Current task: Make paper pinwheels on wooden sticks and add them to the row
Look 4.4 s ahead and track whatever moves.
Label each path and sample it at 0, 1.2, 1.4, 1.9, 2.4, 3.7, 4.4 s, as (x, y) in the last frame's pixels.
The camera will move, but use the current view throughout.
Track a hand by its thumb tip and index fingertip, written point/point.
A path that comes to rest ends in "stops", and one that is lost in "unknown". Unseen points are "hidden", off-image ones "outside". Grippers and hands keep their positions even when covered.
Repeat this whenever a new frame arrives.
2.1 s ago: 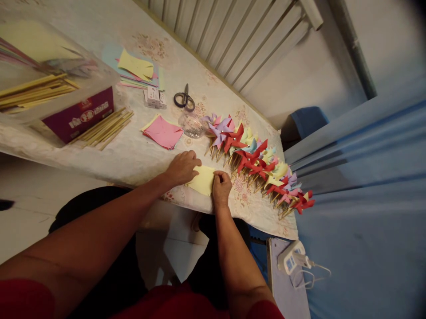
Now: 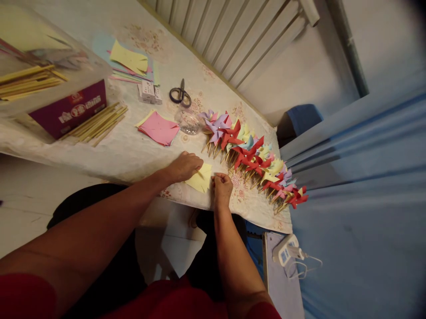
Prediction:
yellow paper square with slit corners: (200, 176) (200, 175) (199, 175) (199, 174) (200, 175) (196, 173) (193, 170)
left hand: (197, 168)/(195, 172) (195, 166)/(201, 163) (195, 167)/(202, 162) (196, 169)/(202, 161) (195, 177)/(198, 173) (191, 179)/(196, 169) (190, 177)/(193, 166)
right hand: (216, 178)/(216, 175) (213, 166)/(213, 166) (212, 167)/(211, 166) (210, 169)/(209, 168) (210, 170)/(210, 168) (194, 175)/(194, 165) (194, 175)/(199, 164)

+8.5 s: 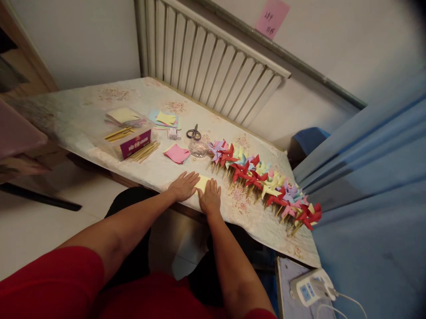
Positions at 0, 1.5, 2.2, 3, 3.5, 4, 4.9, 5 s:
left hand: (196, 188)/(200, 179) (197, 188)/(201, 179) (197, 188)/(201, 180) (193, 189)/(197, 179) (190, 179)/(193, 169) (198, 188)/(202, 180) stops

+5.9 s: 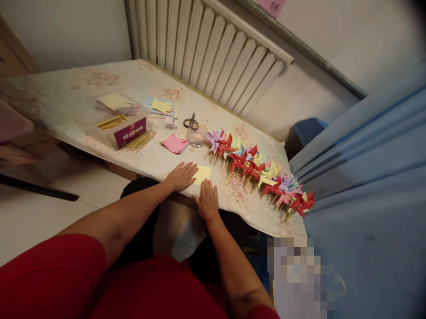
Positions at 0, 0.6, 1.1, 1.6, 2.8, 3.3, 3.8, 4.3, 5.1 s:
right hand: (195, 194)/(202, 182) (201, 199)/(205, 189) (197, 178)/(197, 169) (198, 179)/(202, 169) (198, 178)/(205, 169) (198, 178)/(205, 170) (199, 182)/(206, 173) (199, 195)/(208, 183) (196, 193)/(201, 181)

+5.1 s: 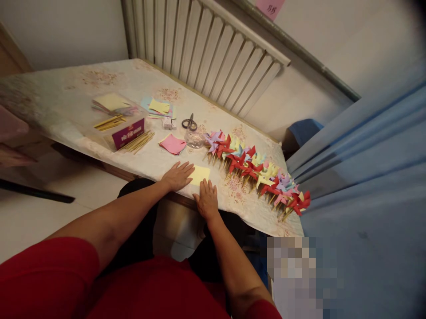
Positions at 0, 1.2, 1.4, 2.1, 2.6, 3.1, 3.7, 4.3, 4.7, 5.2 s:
right hand: (195, 194)/(200, 182) (194, 179)/(195, 170) (195, 180)/(197, 170) (196, 179)/(204, 170) (206, 183)/(212, 176) (205, 184)/(207, 180) (199, 188)/(202, 178) (207, 185)/(213, 175) (204, 179)/(203, 171) (193, 180)/(194, 170)

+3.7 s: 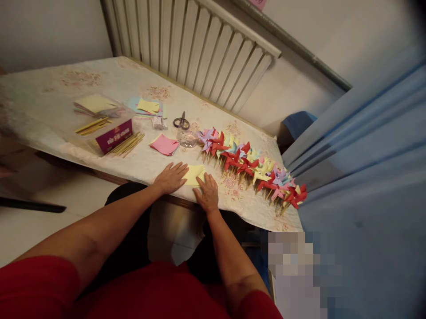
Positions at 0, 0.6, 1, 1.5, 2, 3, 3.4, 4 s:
right hand: (194, 189)/(197, 178) (202, 185)/(208, 175) (199, 179)/(198, 170) (188, 181)/(189, 170) stops

